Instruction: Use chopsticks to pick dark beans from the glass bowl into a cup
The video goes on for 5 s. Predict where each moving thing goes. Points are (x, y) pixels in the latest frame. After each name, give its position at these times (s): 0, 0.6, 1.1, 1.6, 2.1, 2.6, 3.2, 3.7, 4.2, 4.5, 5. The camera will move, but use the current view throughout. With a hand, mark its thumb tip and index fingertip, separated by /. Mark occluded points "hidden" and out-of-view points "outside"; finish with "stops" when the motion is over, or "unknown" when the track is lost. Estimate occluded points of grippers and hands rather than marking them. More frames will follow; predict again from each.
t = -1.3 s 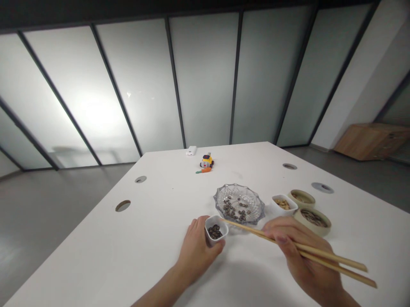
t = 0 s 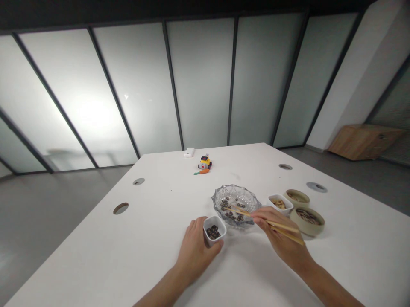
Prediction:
pair of wooden chopsticks: (264, 221) (263, 226) (259, 225) (262, 225) (259, 226) stops
right hand: (256, 218)/(251, 220) (254, 221)/(249, 223) (250, 224)/(246, 225) (253, 222)/(249, 224) (249, 222)/(245, 226) (251, 223)/(248, 226) (252, 223)/(247, 225) (251, 224)/(247, 228) stops

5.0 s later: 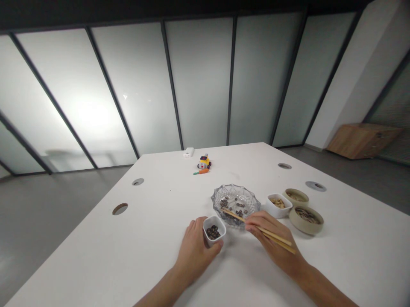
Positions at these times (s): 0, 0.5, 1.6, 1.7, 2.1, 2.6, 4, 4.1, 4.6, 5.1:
pair of wooden chopsticks: (258, 228) (257, 229) (276, 231) (267, 225) (263, 226) (271, 222) (260, 226) (260, 225) (268, 221) (269, 219)
right hand: (248, 226)/(245, 228) (248, 225)/(244, 229) (258, 223)/(256, 226) (256, 218)/(255, 224) (252, 221)/(250, 227) (259, 215)/(256, 219) (250, 221)/(246, 226) (250, 221)/(246, 226) (260, 214)/(254, 218) (269, 206)/(258, 216)

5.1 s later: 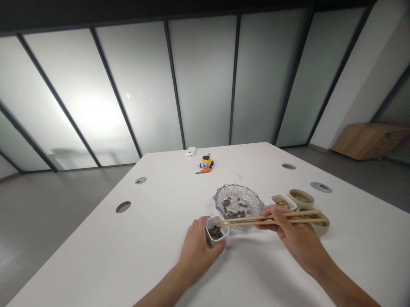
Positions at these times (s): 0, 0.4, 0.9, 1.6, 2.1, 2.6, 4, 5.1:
pair of wooden chopsticks: (274, 220) (262, 226) (259, 223) (261, 228) (263, 229) (262, 229) (271, 224) (279, 219)
right hand: (275, 206)/(263, 216) (253, 223)/(247, 221) (252, 217)/(247, 221) (253, 223)/(248, 226) (253, 224)/(252, 229) (252, 226)/(249, 227) (262, 217)/(257, 220) (270, 210)/(266, 217)

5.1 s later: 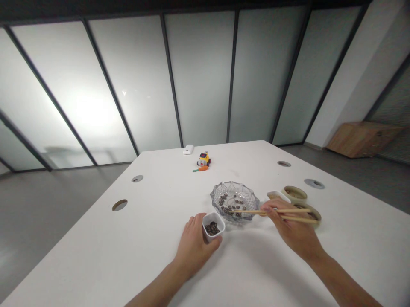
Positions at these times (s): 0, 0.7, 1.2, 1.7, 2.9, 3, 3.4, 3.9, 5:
pair of wooden chopsticks: (273, 214) (267, 216) (269, 216) (262, 219) (273, 213) (263, 218) (258, 223) (254, 223) (253, 224)
right hand: (264, 205)/(260, 212) (255, 212)/(255, 217) (256, 211)/(255, 216) (252, 216)/(249, 221) (263, 205)/(259, 211) (254, 212)/(251, 216) (249, 216)/(244, 221) (245, 219)/(242, 221) (242, 220)/(242, 224)

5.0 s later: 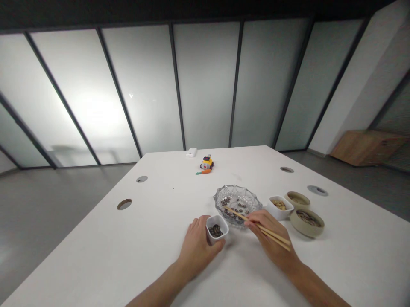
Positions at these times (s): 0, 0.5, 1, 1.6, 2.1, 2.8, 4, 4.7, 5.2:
pair of wooden chopsticks: (257, 226) (257, 224) (259, 220) (259, 219) (262, 216) (260, 216) (258, 219) stops
right hand: (247, 222)/(246, 226) (247, 222)/(244, 222) (249, 218)/(245, 218) (250, 215)/(246, 218) (254, 213)/(251, 215) (253, 213)/(249, 213) (249, 215)/(246, 217) stops

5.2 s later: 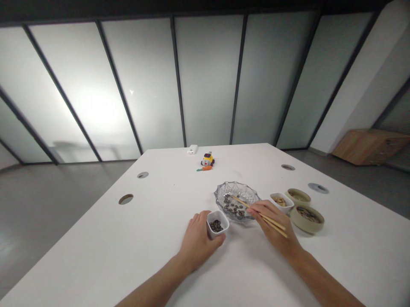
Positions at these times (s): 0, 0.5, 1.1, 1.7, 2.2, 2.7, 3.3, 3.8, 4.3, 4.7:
pair of wooden chopsticks: (259, 214) (258, 216) (265, 209) (288, 206) (263, 214) stops
right hand: (250, 211)/(247, 213) (248, 214)/(245, 215) (257, 204)/(254, 207) (275, 197)/(271, 201) (253, 211)/(252, 212) (253, 211)/(252, 214) (252, 212)/(250, 215) (251, 215)/(248, 214) (254, 213)/(251, 213) (254, 212)/(252, 214)

